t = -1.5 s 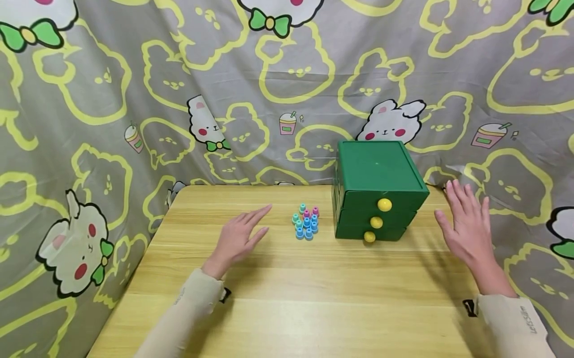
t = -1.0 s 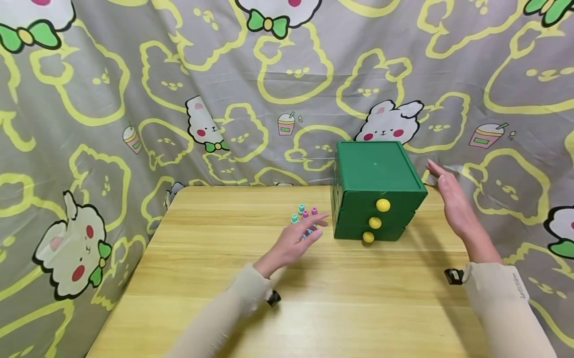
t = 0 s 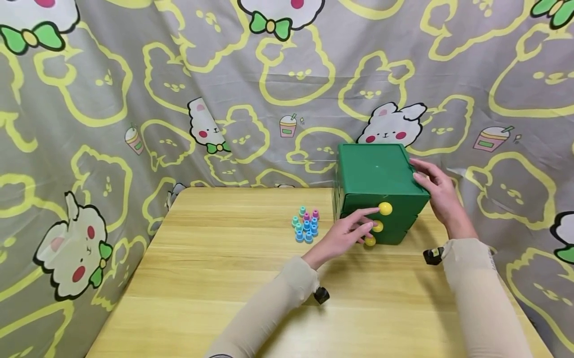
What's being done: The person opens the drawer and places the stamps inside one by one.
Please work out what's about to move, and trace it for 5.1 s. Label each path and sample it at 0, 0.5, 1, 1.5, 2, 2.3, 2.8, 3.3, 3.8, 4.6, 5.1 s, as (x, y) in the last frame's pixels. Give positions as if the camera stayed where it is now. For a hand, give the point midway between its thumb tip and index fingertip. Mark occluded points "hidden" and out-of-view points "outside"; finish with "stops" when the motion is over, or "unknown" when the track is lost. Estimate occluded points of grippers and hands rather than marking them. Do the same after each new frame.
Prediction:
green drawer with yellow knob: (384, 204) (384, 204) (384, 203) (383, 203) (383, 204) (383, 204) (384, 205) (385, 206) (387, 211) (389, 219) (391, 225)
left hand: (379, 218) (386, 212) (393, 209) (393, 208) (393, 209) (393, 209) (393, 210) (394, 214) (395, 217) (398, 226) (400, 232)

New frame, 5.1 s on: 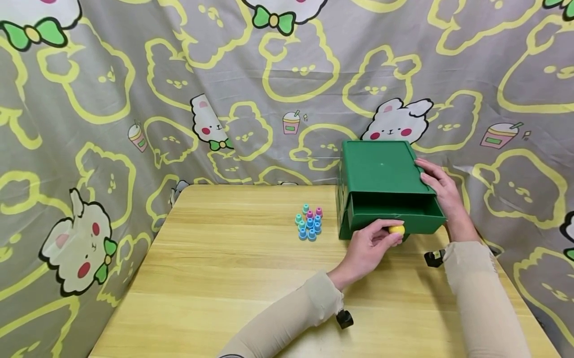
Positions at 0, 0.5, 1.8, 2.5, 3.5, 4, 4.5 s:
green drawer with yellow knob: (396, 224) (396, 230) (400, 242) (402, 248) stops
left hand: (404, 230) (406, 236) (410, 251) (411, 257) (377, 255) (334, 212) (307, 190)

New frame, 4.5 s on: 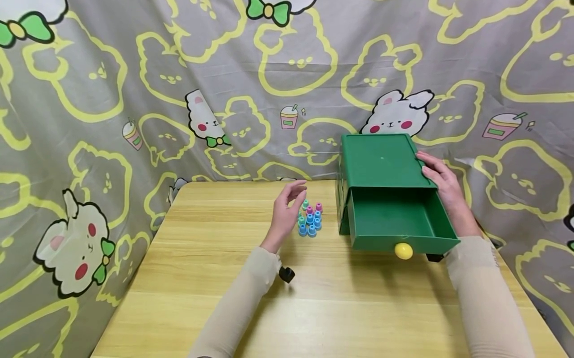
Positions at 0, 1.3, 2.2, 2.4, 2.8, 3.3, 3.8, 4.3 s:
mint green stamp: (299, 216) (299, 216) (300, 214) (301, 214) (301, 214) (299, 211) (299, 202) (313, 192)
left hand: (306, 187) (300, 211) (302, 213) (304, 213) (304, 213) (302, 211) (302, 200) (318, 190)

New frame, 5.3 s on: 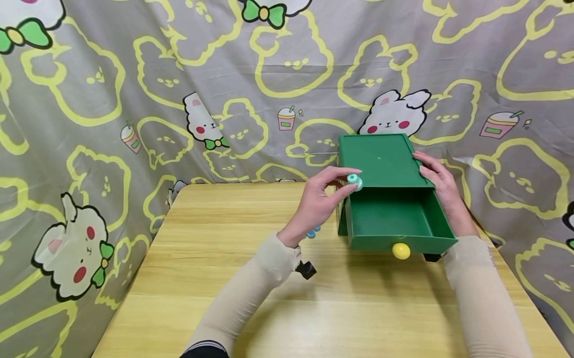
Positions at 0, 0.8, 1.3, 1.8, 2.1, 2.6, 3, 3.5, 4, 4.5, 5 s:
mint green stamp: (354, 182) (404, 190) (415, 195) (417, 200) (418, 204) (415, 210) (413, 213) (411, 214) stops
left hand: (360, 180) (412, 190) (424, 195) (426, 200) (427, 205) (424, 211) (422, 215) (421, 218) (418, 219) (421, 218) (430, 215)

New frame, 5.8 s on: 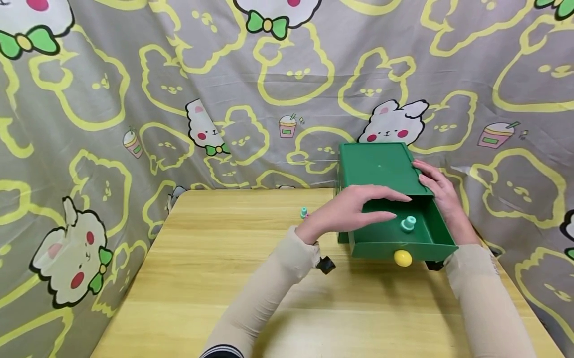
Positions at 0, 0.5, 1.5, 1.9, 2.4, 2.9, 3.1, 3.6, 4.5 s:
left hand: (404, 210) (355, 200) (306, 213) (301, 218) (303, 225) (304, 227) (304, 229) (305, 229) (302, 219)

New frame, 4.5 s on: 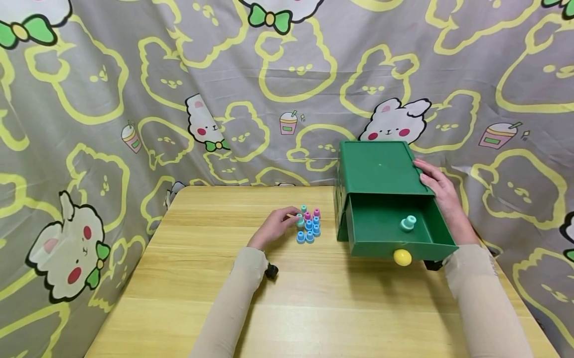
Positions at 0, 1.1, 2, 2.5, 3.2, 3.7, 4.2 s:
mint green stamp: (300, 220) (303, 210) (317, 204) (332, 204) (352, 202) (374, 204) (390, 207)
left hand: (301, 217) (305, 209) (320, 201) (335, 202) (355, 201) (378, 205) (396, 209)

